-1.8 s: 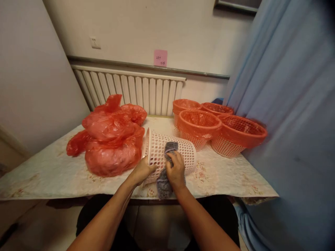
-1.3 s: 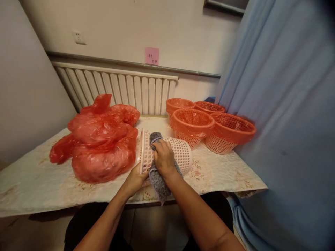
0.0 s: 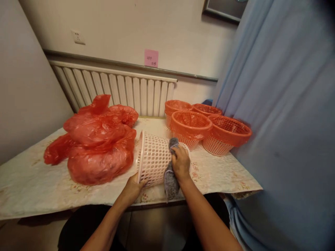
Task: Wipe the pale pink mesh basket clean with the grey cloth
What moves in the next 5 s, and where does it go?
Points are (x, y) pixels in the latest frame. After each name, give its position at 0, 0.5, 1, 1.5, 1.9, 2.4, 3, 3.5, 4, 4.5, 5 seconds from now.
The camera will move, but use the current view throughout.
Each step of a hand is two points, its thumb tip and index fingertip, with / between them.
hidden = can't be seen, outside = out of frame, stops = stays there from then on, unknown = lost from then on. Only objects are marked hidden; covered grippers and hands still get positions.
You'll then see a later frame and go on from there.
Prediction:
grey cloth: (171, 170) (175, 172) (154, 174) (185, 172) (151, 181) (152, 176) (177, 172) (166, 179) (160, 176) (182, 174) (151, 182)
left hand: (150, 178)/(150, 170) (151, 178)/(152, 171) (150, 181)/(152, 176) (149, 183)/(151, 177) (150, 186)/(153, 183) (150, 189)/(153, 186) (152, 176)/(153, 167) (153, 177)/(155, 169) (151, 180)/(153, 174) (148, 185)/(153, 179) (151, 187)/(156, 183)
right hand: (176, 155)/(171, 149) (179, 168)/(176, 160) (155, 153)/(150, 147) (193, 157)/(191, 151) (155, 176)/(150, 168) (152, 154)/(147, 147) (180, 154)/(175, 148) (170, 171)/(166, 163) (162, 152)/(157, 145) (191, 158)/(188, 152) (155, 171)/(151, 162)

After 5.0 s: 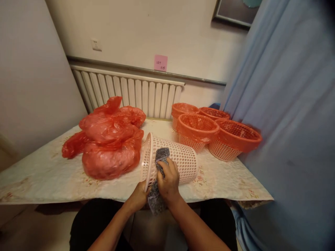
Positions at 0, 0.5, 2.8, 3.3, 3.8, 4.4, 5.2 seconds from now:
grey cloth: (158, 180) (177, 175) (175, 179) (175, 180) (179, 178) (182, 177) (156, 176)
right hand: (162, 169)/(158, 161) (182, 155)/(178, 149) (179, 159)/(176, 154) (179, 160)/(176, 154) (179, 160)/(176, 154) (185, 159)/(182, 154) (156, 164)/(151, 157)

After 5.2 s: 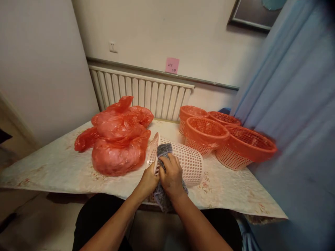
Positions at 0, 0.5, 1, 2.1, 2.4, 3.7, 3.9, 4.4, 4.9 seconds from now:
pale pink mesh basket: (175, 161) (173, 163) (175, 164) (171, 163) (174, 164) (164, 171) (168, 170) (177, 168) (176, 167)
grey cloth: (162, 177) (195, 180) (161, 183) (188, 185) (162, 175) (194, 213) (194, 214) (197, 214) (199, 213)
left hand: (162, 171)/(164, 163) (162, 179)/(163, 174) (162, 182)/(165, 177) (163, 169)/(164, 165) (162, 178)/(164, 174) (178, 207)/(179, 207) (180, 206)/(180, 207) (145, 185)/(137, 171) (155, 184)/(153, 182)
right hand: (163, 165)/(159, 158) (202, 165)/(199, 159) (166, 176)/(163, 168) (194, 178)/(191, 170) (165, 174)/(160, 167) (200, 187)/(200, 178) (196, 191)/(200, 179) (209, 186)/(211, 180) (207, 187)/(209, 182)

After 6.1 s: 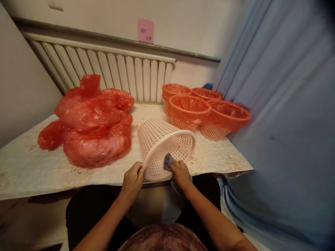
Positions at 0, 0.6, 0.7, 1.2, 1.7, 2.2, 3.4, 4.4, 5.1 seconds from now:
pale pink mesh basket: (164, 147) (162, 141) (162, 141) (162, 145) (158, 148) (154, 150) (156, 147) (152, 147) (153, 149)
grey cloth: (171, 167) (159, 164) (160, 164) (151, 141) (179, 151) (178, 145) (172, 164) (171, 144) (174, 155)
left hand: (146, 166)/(146, 172) (146, 164)/(145, 169) (146, 162)/(145, 169) (145, 163)/(145, 168) (139, 171)/(139, 176) (134, 164)/(131, 169) (137, 156)/(135, 161) (141, 150)/(139, 155) (137, 154)/(135, 159)
right hand: (173, 169)/(167, 167) (168, 146)/(166, 139) (168, 152)/(168, 144) (154, 146)/(148, 143) (187, 139)/(188, 133) (183, 136)/(180, 129) (182, 155)/(183, 152) (178, 140)/(172, 132) (184, 143)/(185, 138)

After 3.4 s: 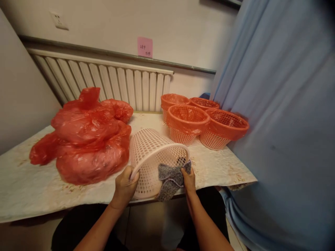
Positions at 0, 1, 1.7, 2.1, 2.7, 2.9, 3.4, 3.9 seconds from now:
grey cloth: (173, 178) (171, 158) (174, 169) (171, 179) (170, 155) (173, 159) (176, 165) (176, 172)
left hand: (135, 171)/(133, 177) (140, 166)/(138, 171) (135, 170)/(133, 175) (132, 172)/(130, 178) (139, 165)/(138, 168) (142, 164)/(143, 165) (138, 168)/(138, 169) (135, 169)/(136, 170)
right hand: (183, 168)/(184, 164) (178, 153)/(172, 144) (184, 156)/(185, 149) (182, 167)/(184, 164) (177, 152)/(171, 144) (179, 151)/(173, 144) (184, 155)/(183, 148) (185, 161)/(187, 155)

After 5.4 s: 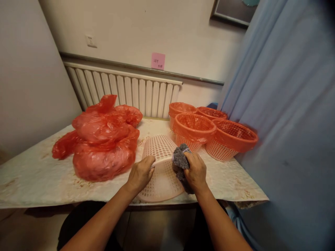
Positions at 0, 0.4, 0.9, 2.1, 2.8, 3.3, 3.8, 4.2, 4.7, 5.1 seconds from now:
grey cloth: (181, 164) (183, 169) (178, 189) (183, 176) (186, 208) (173, 198) (181, 207) (187, 214) (198, 175) (192, 183)
left hand: (150, 167)/(154, 165) (145, 170)/(148, 168) (143, 171)/(145, 170) (138, 175)/(144, 161) (133, 173)/(135, 164) (140, 185)/(142, 169) (140, 192)/(143, 170) (131, 186)/(137, 174) (124, 178)/(126, 173) (125, 180)/(126, 176)
right hand: (187, 162)/(183, 154) (189, 165)/(186, 158) (190, 179)/(192, 177) (192, 166)/(193, 160) (192, 188)/(191, 186) (178, 179)/(179, 171) unknown

